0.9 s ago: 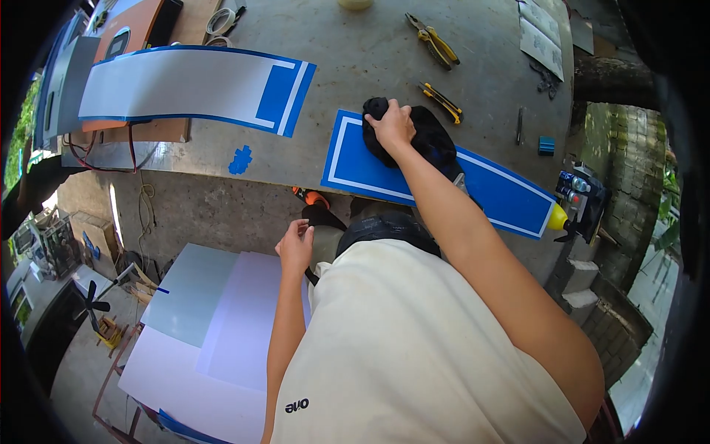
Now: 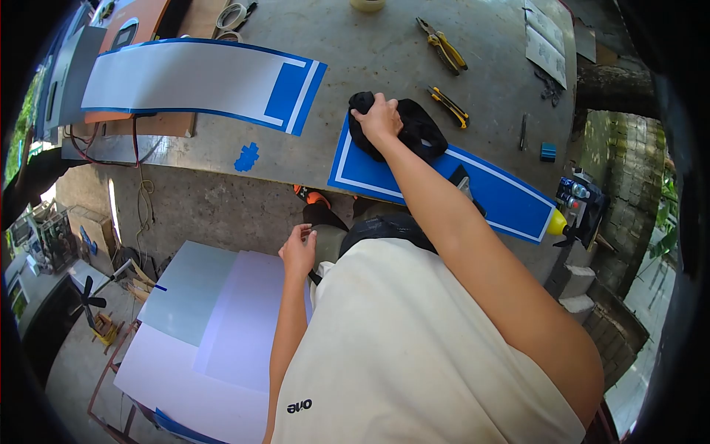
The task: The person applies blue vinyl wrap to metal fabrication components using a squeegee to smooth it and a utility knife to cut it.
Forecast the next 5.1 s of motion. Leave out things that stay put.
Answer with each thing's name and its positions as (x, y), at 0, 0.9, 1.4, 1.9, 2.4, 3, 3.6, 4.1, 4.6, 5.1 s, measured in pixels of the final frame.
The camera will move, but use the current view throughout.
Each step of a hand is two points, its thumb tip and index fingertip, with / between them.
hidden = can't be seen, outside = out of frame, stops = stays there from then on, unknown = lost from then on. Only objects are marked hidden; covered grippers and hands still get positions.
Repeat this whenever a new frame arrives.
black cloth: (406, 129) (408, 160) (409, 148) stops
long white sheet with blue vinyl border: (202, 79) (202, 79) (202, 79) (197, 91) (185, 83) (179, 79) (177, 80) (175, 81) (175, 82) (169, 87)
left hand: (313, 233)/(307, 227) (300, 207)/(288, 196) (276, 114)/(266, 90) (302, 78)/(305, 55) (282, 48)/(293, 44) (267, 45)/(280, 39) (264, 48)/(277, 43) (261, 47)/(275, 40) (263, 46)/(273, 40) (248, 36)/(261, 31)
right hand: (357, 113)/(377, 101) (396, 164)/(409, 137) (328, 108)/(330, 109) (337, 117)/(345, 114) (295, 50)/(303, 45) (290, 40)/(296, 45) (284, 44)/(290, 47) (287, 45)/(290, 48) (277, 46)/(284, 43) (253, 26)/(263, 19)

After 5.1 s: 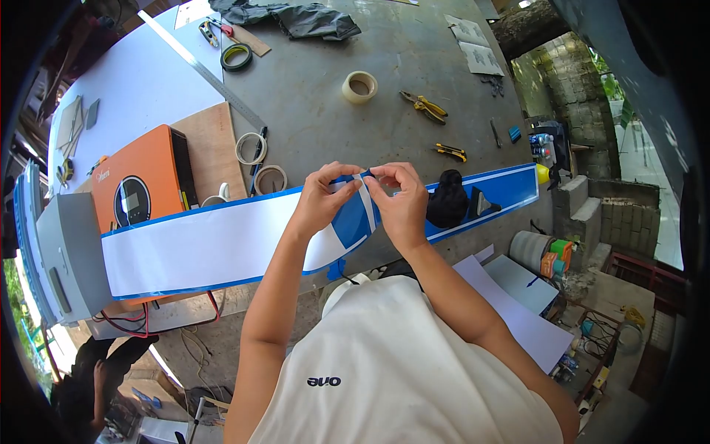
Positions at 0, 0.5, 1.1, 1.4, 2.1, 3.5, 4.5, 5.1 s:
long white sheet with blue vinyl border: (231, 241) (233, 252) (237, 253) (239, 257) (229, 245) (227, 236) (217, 241) (241, 256)
narrow blue vinyl strip: hidden hidden hidden hidden hidden (349, 195) (481, 197) (480, 228)
left hand: (359, 186)/(360, 176) (350, 178)/(353, 174) (345, 177)/(342, 164) (341, 181)/(336, 160) (343, 188)/(331, 158) (339, 188)/(327, 162) (331, 175)/(318, 144) (474, 243)/(478, 238)
right hand: (370, 179)/(376, 172) (365, 181)/(369, 173) (367, 181)/(367, 178) (372, 178)/(373, 174) (352, 184)/(356, 176) (354, 180)/(355, 181) (506, 193)/(505, 191) (491, 211)/(489, 211)

